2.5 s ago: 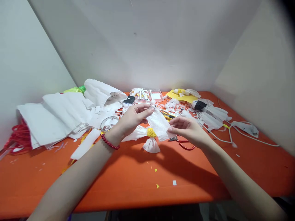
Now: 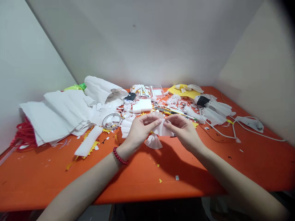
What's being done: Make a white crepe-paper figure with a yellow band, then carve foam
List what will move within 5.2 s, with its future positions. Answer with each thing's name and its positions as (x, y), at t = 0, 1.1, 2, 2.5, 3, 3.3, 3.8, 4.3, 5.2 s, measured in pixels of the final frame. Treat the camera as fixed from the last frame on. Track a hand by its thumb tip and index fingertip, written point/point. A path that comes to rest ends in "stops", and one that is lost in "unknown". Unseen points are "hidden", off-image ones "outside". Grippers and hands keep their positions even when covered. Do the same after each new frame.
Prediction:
pleated white crepe-paper piece: (162, 128) (162, 129) (168, 140) (176, 141) (173, 147) (173, 146) stops
thin roll of white tape: (112, 122) (112, 122) (112, 122) (115, 121) (117, 120) (109, 118) (88, 109) (111, 105) (135, 110)
left hand: (164, 122)/(161, 119) (165, 125)/(165, 123) (166, 132)/(167, 134) (129, 113)/(130, 115) (121, 124)/(120, 125) (114, 116)/(114, 116) (93, 100)/(92, 97) (101, 101)/(106, 98) (124, 107)/(127, 104)
right hand: (165, 123)/(166, 122) (166, 124)/(164, 125) (169, 133)/(167, 126) (172, 135)/(174, 132) (168, 141)/(169, 139) (169, 134)/(171, 135) (174, 123)/(176, 128) (144, 105)/(140, 96) (181, 105)/(180, 106)

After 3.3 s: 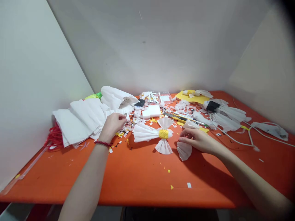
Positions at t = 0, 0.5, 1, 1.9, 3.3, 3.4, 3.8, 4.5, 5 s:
thin roll of white tape: (124, 123) (107, 114) (128, 111) (149, 116) (161, 132) (162, 130) (158, 120) (153, 124) (154, 126)
red-handled scissors: (198, 146) (198, 146) (198, 146) (198, 146) (198, 146) (198, 146) (198, 146) (201, 144) (213, 128)
left hand: (128, 121)/(127, 121) (110, 107)/(110, 104) (119, 109)/(122, 105) (138, 113)/(141, 110) (166, 128)/(166, 134) (167, 124)/(167, 129) (163, 112)/(163, 113) (162, 113)/(161, 113) (166, 115)/(166, 114)
right hand: (180, 139)/(181, 140) (184, 128)/(186, 133) (156, 111)/(151, 103) (190, 110)/(189, 111) (174, 129)/(171, 132) (177, 124)/(173, 126) (202, 140)/(196, 136) (205, 146)/(208, 147) (223, 141)/(212, 133)

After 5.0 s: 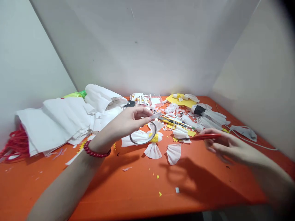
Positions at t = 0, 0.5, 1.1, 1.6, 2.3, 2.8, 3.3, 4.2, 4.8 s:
thin roll of white tape: (143, 133) (138, 129) (134, 132) (143, 140) (148, 146) (149, 147) (148, 148) (149, 151) hidden
red-handled scissors: (203, 137) (192, 136) (182, 133) (175, 149) (178, 151) (178, 151) (178, 151) (180, 155) (195, 147)
left hand: (156, 119)/(156, 118) (150, 114)/(150, 116) (149, 115)/(148, 115) (158, 127)/(159, 120) (166, 134)/(169, 127) (166, 135)/(170, 126) (165, 137)/(171, 129) (167, 139)/(171, 131) (102, 130)/(88, 104)
right hand: (209, 145)/(199, 137) (198, 141)/(190, 142) (182, 138)/(175, 139) (171, 156)/(173, 155) (168, 152)/(175, 157) (168, 152)/(177, 159) (168, 152)/(177, 161) (169, 158)/(177, 162) (193, 151)/(200, 148)

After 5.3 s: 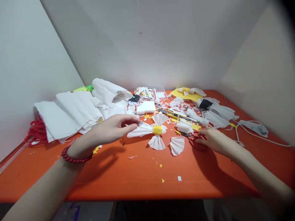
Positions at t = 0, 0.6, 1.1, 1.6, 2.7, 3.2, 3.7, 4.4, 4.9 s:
white crepe-paper figure with yellow band: (157, 130) (157, 130) (157, 130) (160, 128) (161, 128) (161, 128) (161, 127) (163, 124) (163, 124)
red-handled scissors: (195, 141) (199, 134) stops
left hand: (138, 125)/(140, 125) (161, 128)/(165, 130) (156, 125)/(154, 128) (161, 130)/(156, 132) stops
right hand: (196, 137)/(199, 139) (168, 125)/(168, 128) (171, 123)/(173, 127) (168, 126)/(169, 130) (166, 127)/(166, 131) (165, 128)/(166, 132) (166, 128)/(167, 131) (167, 126)/(170, 127) (167, 125)/(169, 122)

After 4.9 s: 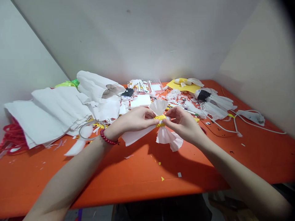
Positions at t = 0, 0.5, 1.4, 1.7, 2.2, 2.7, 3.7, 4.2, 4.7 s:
left hand: (162, 122)/(157, 126) (164, 123)/(158, 125) (157, 114)/(158, 113) (159, 121)/(159, 120) (159, 120)/(159, 119) (159, 123)/(160, 122) (159, 123)/(160, 124) (161, 123)/(160, 123) (161, 125)/(158, 125)
right hand: (164, 121)/(167, 117) (165, 121)/(168, 117) (170, 122)/(168, 112) (170, 122)/(168, 114) (169, 122)/(168, 115) (170, 122)/(169, 116) (169, 123)/(167, 117) (171, 122)/(170, 115) (169, 123)/(168, 118)

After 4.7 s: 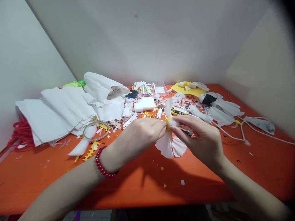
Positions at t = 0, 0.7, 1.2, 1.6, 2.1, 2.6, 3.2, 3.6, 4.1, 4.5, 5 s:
left hand: (166, 130)/(163, 130) (166, 130)/(162, 131) (163, 123)/(163, 121) (167, 125)/(166, 126) (169, 125)/(169, 122) (168, 125)/(167, 125) (166, 127)/(164, 124) (166, 126)/(165, 125) (162, 128)/(167, 127) (164, 128)/(164, 127) (163, 131)/(161, 130)
right hand: (175, 128)/(173, 122) (174, 129)/(172, 123) (180, 130)/(180, 118) (178, 132)/(178, 120) (179, 131)/(181, 119) (179, 131)/(178, 120) (177, 128)/(176, 121) (178, 127)/(176, 120) (177, 129)/(176, 120) (179, 127)/(177, 119) (175, 128)/(174, 122)

